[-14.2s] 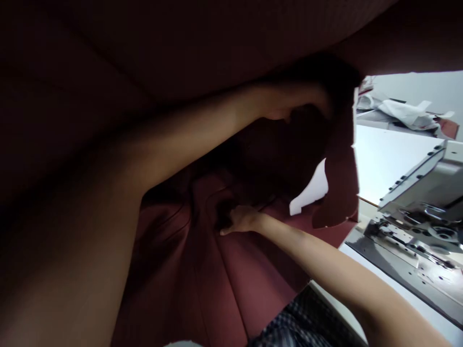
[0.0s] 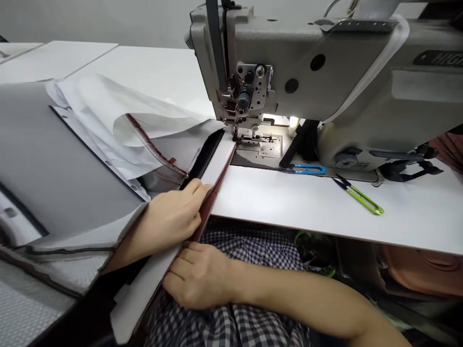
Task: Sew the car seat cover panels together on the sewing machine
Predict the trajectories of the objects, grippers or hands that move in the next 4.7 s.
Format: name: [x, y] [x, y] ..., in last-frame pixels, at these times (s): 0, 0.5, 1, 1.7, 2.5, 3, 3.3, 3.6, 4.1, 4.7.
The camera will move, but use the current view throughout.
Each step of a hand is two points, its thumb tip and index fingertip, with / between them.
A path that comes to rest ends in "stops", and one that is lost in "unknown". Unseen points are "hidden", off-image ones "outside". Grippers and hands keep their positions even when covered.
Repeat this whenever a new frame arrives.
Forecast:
gray and burgundy car seat cover: [87, 198] [101, 192] [108, 179] [118, 177] [119, 161] [119, 143] [124, 129] [116, 124] [79, 89] [103, 153]
left hand: [194, 209]/[209, 192] [208, 213]/[221, 192] [209, 205]/[223, 188] [204, 207]/[220, 185] [211, 188]/[226, 176] [216, 169]/[230, 158] [220, 155]/[229, 154] [231, 153]/[228, 155] [204, 144]/[208, 150] unknown
right hand: [171, 277]/[176, 281] [189, 275]/[194, 286] [194, 269]/[203, 275] [201, 242]/[203, 252] [204, 232]/[207, 235] [213, 212]/[216, 213] [216, 199]/[220, 200] [221, 188]/[221, 193] [218, 194]/[215, 195] [217, 208]/[215, 201]

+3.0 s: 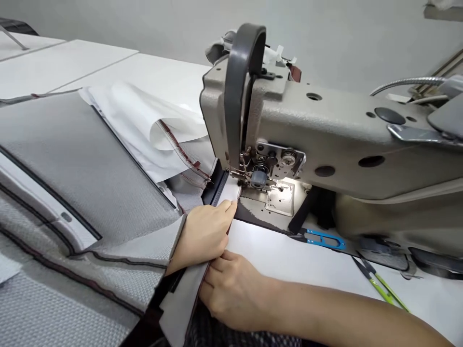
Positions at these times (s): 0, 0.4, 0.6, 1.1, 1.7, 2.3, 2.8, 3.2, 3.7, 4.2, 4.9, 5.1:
gray and burgundy car seat cover: [98, 198] [108, 178] [98, 176] [46, 147] [67, 223] [30, 154] [30, 164] [83, 183] [132, 155] [144, 135] [141, 129] [142, 134]
left hand: [214, 227]/[233, 206] [223, 208]/[233, 201] [235, 207]/[232, 204] [206, 196]/[208, 201] unknown
right hand: [202, 293]/[205, 292] [209, 267]/[214, 267] [217, 253]/[217, 257] [212, 261]/[208, 259] [207, 285]/[208, 269] [208, 283]/[207, 282] [206, 282]/[205, 270] [204, 284]/[206, 270] [199, 282]/[197, 266] [220, 246]/[223, 240] [225, 249]/[222, 243] [227, 250]/[220, 239]

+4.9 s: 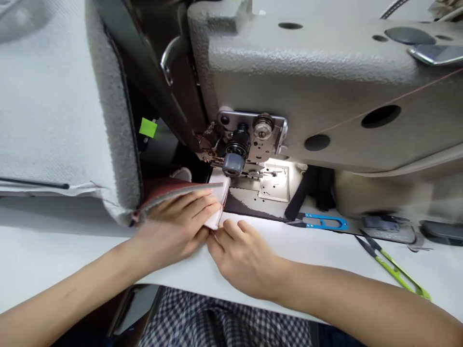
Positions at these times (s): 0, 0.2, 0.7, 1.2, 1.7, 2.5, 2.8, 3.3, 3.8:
gray and burgundy car seat cover: [76, 120] [80, 127] [82, 126] [78, 110] [99, 112] [111, 119] [108, 119] [104, 118] [99, 104]
left hand: [202, 217]/[218, 207] [203, 221]/[220, 212] [211, 202]/[226, 195] [207, 189]/[223, 193] [200, 193]/[220, 191] [201, 194]/[218, 195] [204, 192]/[219, 195] [207, 195]/[217, 199] [213, 173]/[222, 176]
right hand: [216, 248]/[213, 242] [219, 248]/[211, 238] [227, 229]/[216, 216] [228, 211]/[221, 201] [227, 197]/[222, 195] [231, 202]/[217, 202] [221, 199]/[220, 202] [231, 209]/[220, 206] [239, 197]/[224, 187]

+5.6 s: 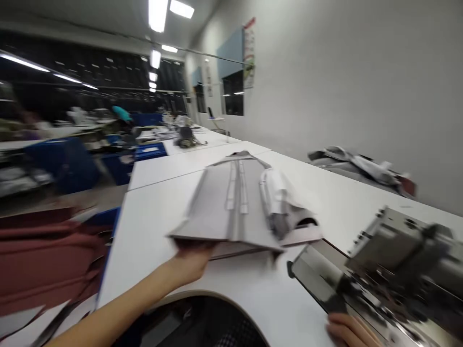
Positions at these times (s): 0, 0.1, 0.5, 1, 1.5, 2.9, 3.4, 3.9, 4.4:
gray and burgundy car seat cover: [239, 207] [218, 209] [224, 210] [202, 201] [196, 197] [265, 247] [274, 260] [269, 285] [280, 260]
left hand: [207, 257]/[225, 253] [202, 252]/[214, 253] [248, 280]/[245, 288] [238, 235]/[240, 232] [227, 214]/[233, 212] [340, 266]/[337, 269] [365, 339]/[356, 320] outside [346, 263]/[342, 246]

